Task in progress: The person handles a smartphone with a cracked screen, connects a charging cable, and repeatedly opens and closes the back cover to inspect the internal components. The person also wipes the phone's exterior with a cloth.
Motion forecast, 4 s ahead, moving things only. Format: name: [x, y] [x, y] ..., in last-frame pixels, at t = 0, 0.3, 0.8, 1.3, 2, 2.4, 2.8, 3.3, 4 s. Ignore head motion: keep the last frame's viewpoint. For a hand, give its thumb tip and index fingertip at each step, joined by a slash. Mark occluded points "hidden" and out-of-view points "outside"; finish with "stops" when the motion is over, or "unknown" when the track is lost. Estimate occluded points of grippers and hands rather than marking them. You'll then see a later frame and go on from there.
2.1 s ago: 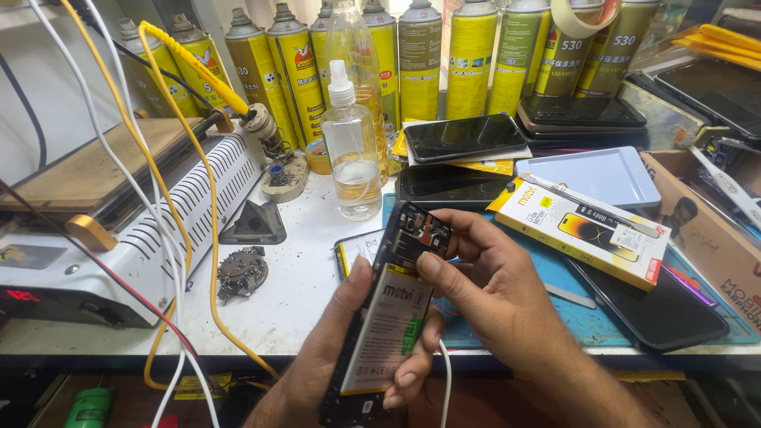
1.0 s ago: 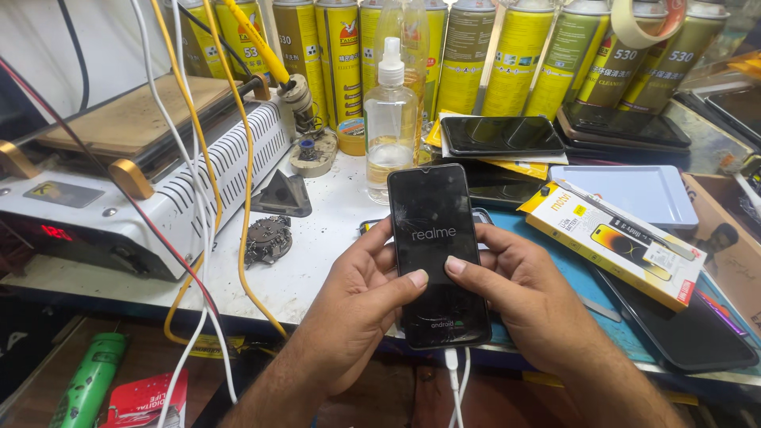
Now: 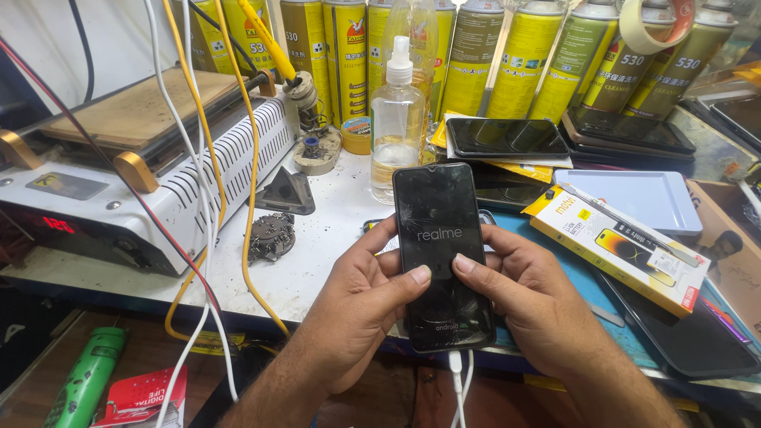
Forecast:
black realme smartphone with open back: [444, 257] [442, 257] [441, 255] [375, 252] [441, 285] [448, 289] [448, 290] [447, 296] [439, 292]
white charging cable: [459, 390] [458, 391] [457, 389] [383, 386] hidden hidden hidden [430, 405] [431, 412]
left hand: [424, 269]/[421, 216] [424, 265]/[420, 215] [422, 264]/[419, 213] [343, 214]/[400, 202] [423, 250]/[461, 257] [432, 261]/[463, 261] [429, 262]/[464, 263] [431, 259]/[464, 275] [424, 256]/[456, 269]
right hand: [462, 264]/[438, 235] [460, 264]/[437, 233] [461, 263]/[437, 233] [455, 288]/[433, 230] [483, 250]/[459, 233] [485, 247]/[462, 238] [486, 244]/[463, 237] [484, 235]/[459, 237] [487, 231]/[459, 233]

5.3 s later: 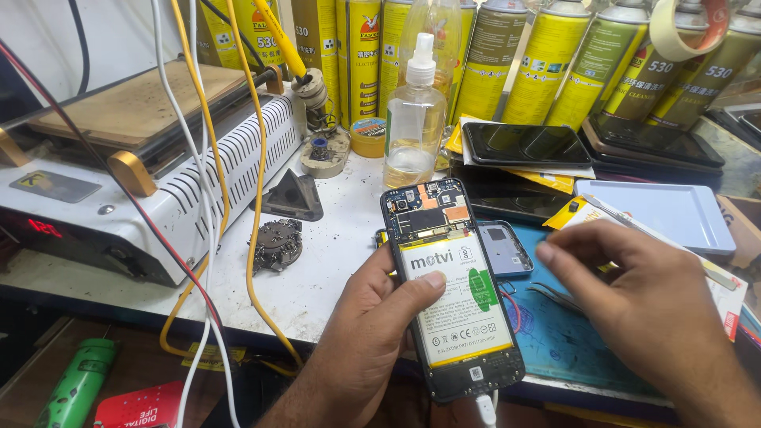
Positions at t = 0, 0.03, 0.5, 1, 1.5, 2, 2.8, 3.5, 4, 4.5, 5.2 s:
black realme smartphone with open back: [449, 289] [450, 288] [450, 293] [460, 296] [463, 281] [462, 280] [460, 282] [458, 289] [456, 300] [439, 296] [419, 266]
white charging cable: [486, 413] [487, 412] [478, 407] hidden hidden hidden hidden hidden outside outside [446, 389]
metal tweezers: [553, 296] [553, 296] [534, 271] [508, 239] [500, 244] [498, 247] [495, 244] [508, 259] [516, 269] [515, 267] [504, 259]
left hand: [436, 276]/[452, 250] [436, 276]/[452, 250] [438, 281]/[454, 252] [451, 296]/[470, 256] [454, 299]/[472, 248] [451, 296]/[472, 248] [450, 297]/[469, 250] [450, 290]/[468, 250] [442, 279]/[461, 258] [415, 273]/[439, 259] [407, 240]/[424, 233]
right hand: [546, 261]/[554, 248] [546, 269]/[558, 257] [563, 264]/[572, 260] [517, 275]/[529, 249] [509, 275]/[510, 244] [511, 283]/[508, 247] [512, 274]/[506, 246] [509, 272]/[504, 242] [507, 284]/[503, 246] [528, 280]/[529, 251] [512, 276]/[527, 250]

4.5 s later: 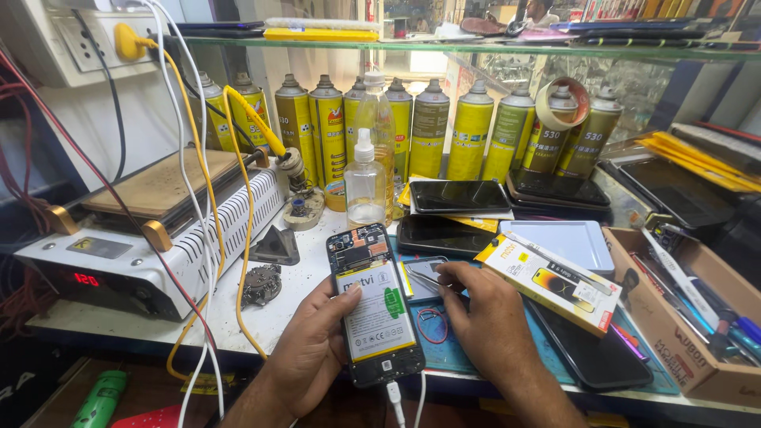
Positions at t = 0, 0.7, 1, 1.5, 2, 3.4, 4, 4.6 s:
black realme smartphone with open back: [373, 304] [360, 285] [357, 285] [367, 288] [369, 297] [396, 293] [448, 298] [404, 317]
white charging cable: [397, 407] [370, 370] [366, 372] [380, 373] [384, 373] hidden [513, 391] outside
white toothbrush: [669, 264] [669, 264] [669, 264] [669, 264] [669, 264] [431, 308] [490, 270] [468, 367]
left hand: [354, 288]/[375, 279] [349, 266]/[364, 261] [348, 267]/[365, 261] [362, 278]/[375, 257] [367, 297]/[364, 262] [389, 292]/[384, 255] [404, 298]/[415, 288] [341, 281]/[328, 246]
right hand: [441, 290]/[441, 270] [432, 288]/[442, 269] [426, 286]/[438, 265] [435, 277]/[441, 261] [462, 257]/[466, 247] [415, 356]/[432, 284] [498, 291]/[455, 300] [461, 349]/[441, 312]

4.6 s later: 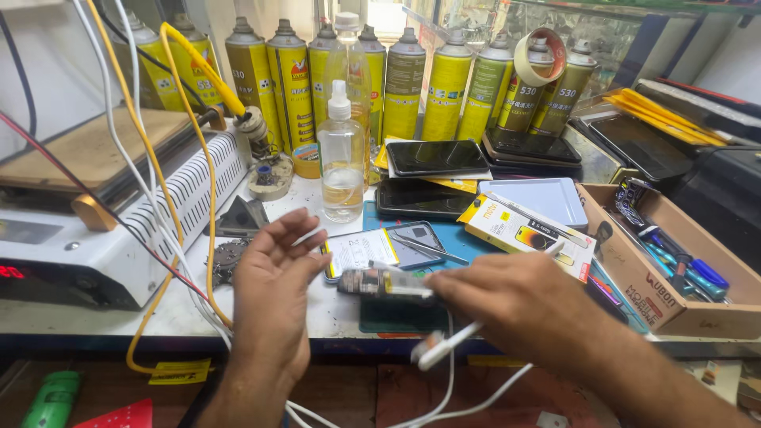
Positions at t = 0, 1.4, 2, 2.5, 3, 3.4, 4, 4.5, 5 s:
black realme smartphone with open back: [398, 285] [412, 301] [412, 301] [412, 301] [416, 300] [417, 292] [409, 270] [416, 300] [398, 300]
white charging cable: [493, 396] [513, 297] [513, 297] [513, 297] [513, 297] [503, 316] [409, 321] hidden hidden
white toothbrush: [470, 331] [389, 135] [370, 150] [442, 147] [582, 215] [481, 254] [522, 257] [512, 294] [476, 257]
left hand: [326, 253]/[309, 216] [328, 70]/[343, 91] [332, 79]/[337, 87] [360, 156]/[325, 126] [392, 353]/[374, 274] [378, 333]/[381, 239] [397, 261]/[412, 244] [407, 304]/[429, 264] [397, 295]/[419, 262]
right hand: [457, 313]/[436, 278] [375, 94]/[359, 105] [362, 106]/[347, 112] [453, 130]/[440, 139] [545, 226]/[545, 229] [463, 275]/[456, 279] [535, 246]/[513, 257] [497, 292]/[506, 279] [490, 269]/[492, 266]

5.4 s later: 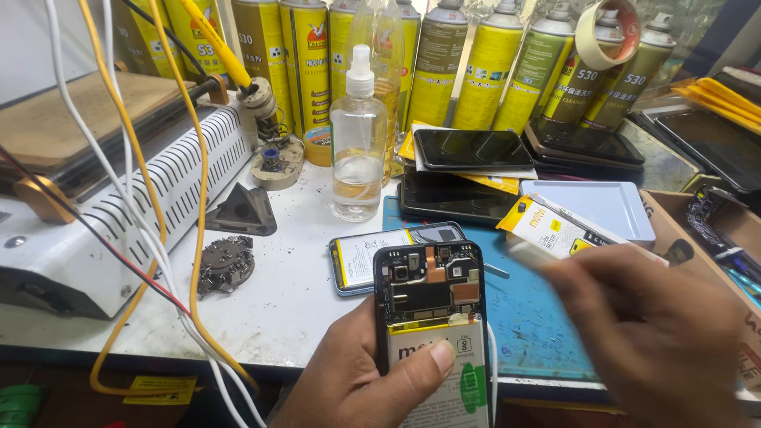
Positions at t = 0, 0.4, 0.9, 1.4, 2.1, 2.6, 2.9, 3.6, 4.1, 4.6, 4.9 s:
black realme smartphone with open back: [433, 345] [429, 338] [411, 296] [511, 257] [469, 252] [461, 250] [466, 256] [466, 256] [456, 249] [464, 254] [447, 273]
white charging cable: hidden hidden hidden [561, 387] [532, 395] [547, 417] [546, 418] [532, 395] [542, 399] [508, 391] [489, 386]
white toothbrush: [541, 260] [602, 239] [616, 251] stops
left hand: [446, 351]/[464, 295] [436, 338]/[453, 289] [423, 291]/[419, 235] [447, 203]/[453, 205] [415, 199]/[430, 201] [418, 203]/[433, 210] [424, 205]/[440, 214] [420, 206]/[432, 211] [401, 216]/[411, 204] [406, 216]/[429, 213] [420, 229]/[438, 223]
right hand: [557, 273]/[564, 271] [574, 232]/[588, 224] [424, 396]/[436, 247] [590, 282]/[463, 229] [508, 231]/[431, 242] [505, 231]/[432, 239] [510, 231]/[434, 241] [503, 238]/[430, 240] [520, 252]/[450, 234] [478, 293]/[515, 191] [497, 244]/[487, 210]

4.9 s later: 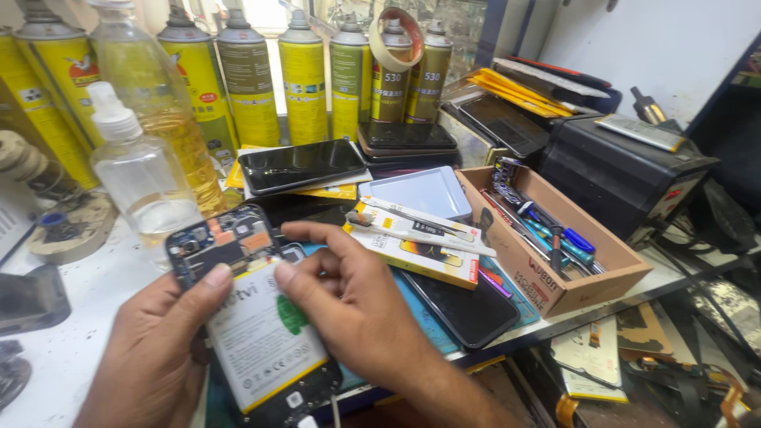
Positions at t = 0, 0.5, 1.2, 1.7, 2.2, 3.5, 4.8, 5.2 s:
black realme smartphone with open back: [252, 319] [271, 335] [266, 330] [268, 336] [276, 351] [290, 298] [280, 308] [273, 314]
white charging cable: [307, 422] hidden hidden hidden hidden [368, 414] [357, 414] [344, 422]
left hand: [219, 278]/[249, 263] [242, 295]/[270, 277] [231, 292]/[261, 277] [229, 289]/[265, 281] [234, 290]/[277, 296] [198, 272]/[231, 277] [192, 265]/[219, 269] [190, 266]/[217, 262]
right hand: [277, 279]/[276, 242] [288, 273]/[282, 289] [278, 274]/[279, 271] [276, 280]/[278, 264] [286, 275]/[277, 280] [307, 285]/[247, 257] [314, 273]/[237, 311] [310, 272]/[229, 291]

